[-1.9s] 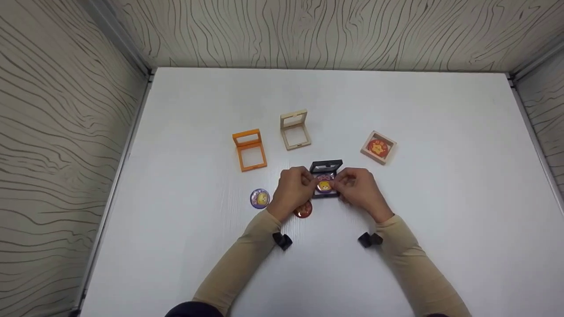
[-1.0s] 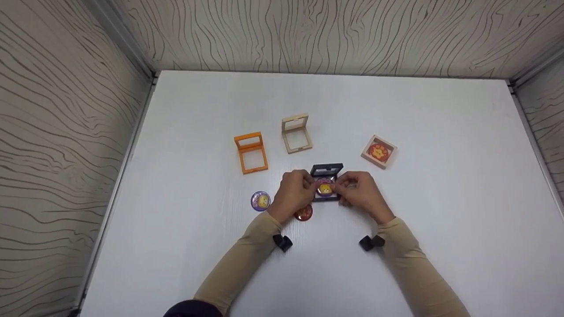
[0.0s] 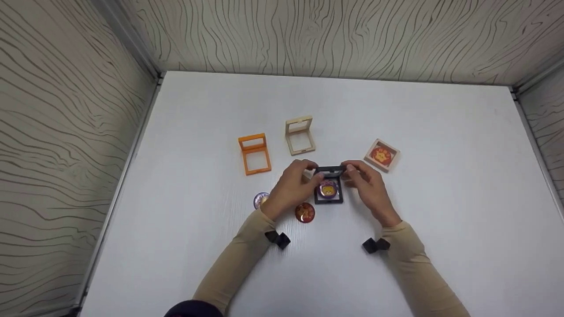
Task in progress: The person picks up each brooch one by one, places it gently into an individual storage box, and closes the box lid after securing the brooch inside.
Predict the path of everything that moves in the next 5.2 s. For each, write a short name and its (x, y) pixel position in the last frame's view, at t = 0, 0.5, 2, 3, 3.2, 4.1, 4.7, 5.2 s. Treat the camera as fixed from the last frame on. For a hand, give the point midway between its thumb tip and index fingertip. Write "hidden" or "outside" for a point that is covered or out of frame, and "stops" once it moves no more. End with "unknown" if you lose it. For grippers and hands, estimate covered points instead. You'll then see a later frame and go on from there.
left hand: (327, 179) (329, 179) (330, 193) (329, 203) (328, 205) stops
right hand: (351, 173) (348, 176) (344, 193) (341, 203) (340, 206) (338, 209) stops

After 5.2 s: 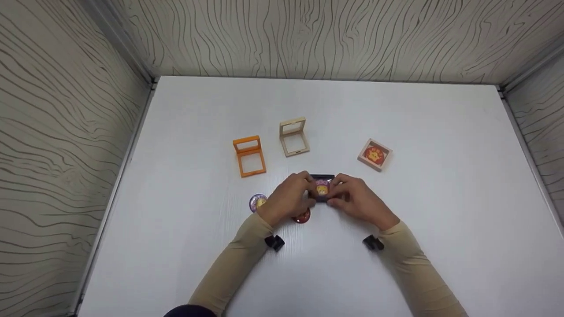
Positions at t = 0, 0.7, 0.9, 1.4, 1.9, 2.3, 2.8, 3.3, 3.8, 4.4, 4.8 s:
red and yellow round brooch: (301, 215) (301, 215) (301, 215) (299, 213) (299, 218) (301, 219) (303, 195) (302, 171) (299, 162) (296, 146) (295, 141)
left hand: (324, 208) (299, 209) (296, 214) (298, 220) (299, 225) (303, 226) (304, 199) (302, 176) (302, 169) (297, 155) (294, 151)
right hand: (333, 210) (317, 212) (310, 217) (308, 223) (310, 223) (309, 219) (314, 199) (314, 183) (313, 167) (310, 153) (310, 149)

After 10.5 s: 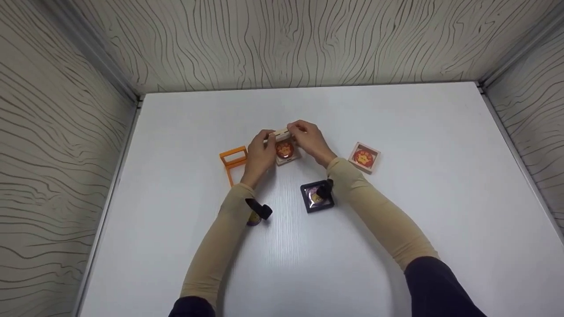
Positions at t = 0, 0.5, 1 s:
left hand: (282, 142) (287, 151) (287, 156)
right hand: (294, 135) (296, 143) (297, 152)

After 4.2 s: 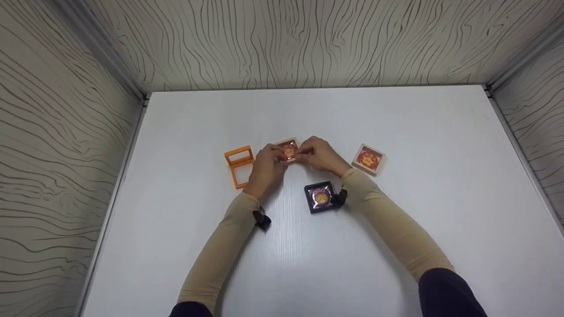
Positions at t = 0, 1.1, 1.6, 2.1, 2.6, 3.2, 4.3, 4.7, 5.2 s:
purple and yellow round brooch: (259, 213) (259, 213) (259, 213) (255, 215) (256, 215) (262, 207) (249, 176) (246, 171) (245, 171)
left hand: (294, 169) (281, 184) (260, 205) (258, 222) (260, 225) (262, 215) (249, 184) (246, 178) (244, 177)
right hand: (303, 164) (305, 168) (283, 197) (270, 222) (269, 221) (268, 211) (262, 180) (261, 174) (259, 173)

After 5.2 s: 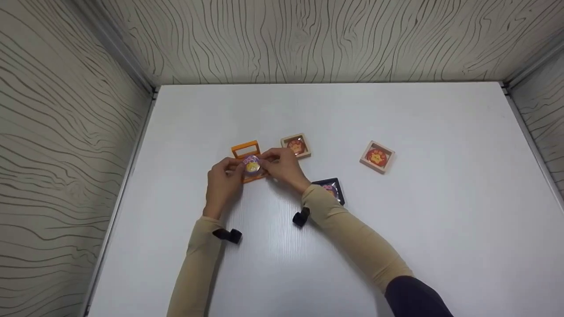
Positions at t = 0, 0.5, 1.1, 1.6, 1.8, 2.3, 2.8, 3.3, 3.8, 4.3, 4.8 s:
left hand: (251, 172) (250, 174) (251, 175) (250, 174) (250, 174) (250, 174) (245, 171) (242, 155) (244, 156) (247, 160) (249, 166)
right hand: (266, 169) (264, 171) (267, 173) (267, 174) (267, 173) (268, 172) (272, 160) (267, 147) (262, 151) (263, 154) (265, 161)

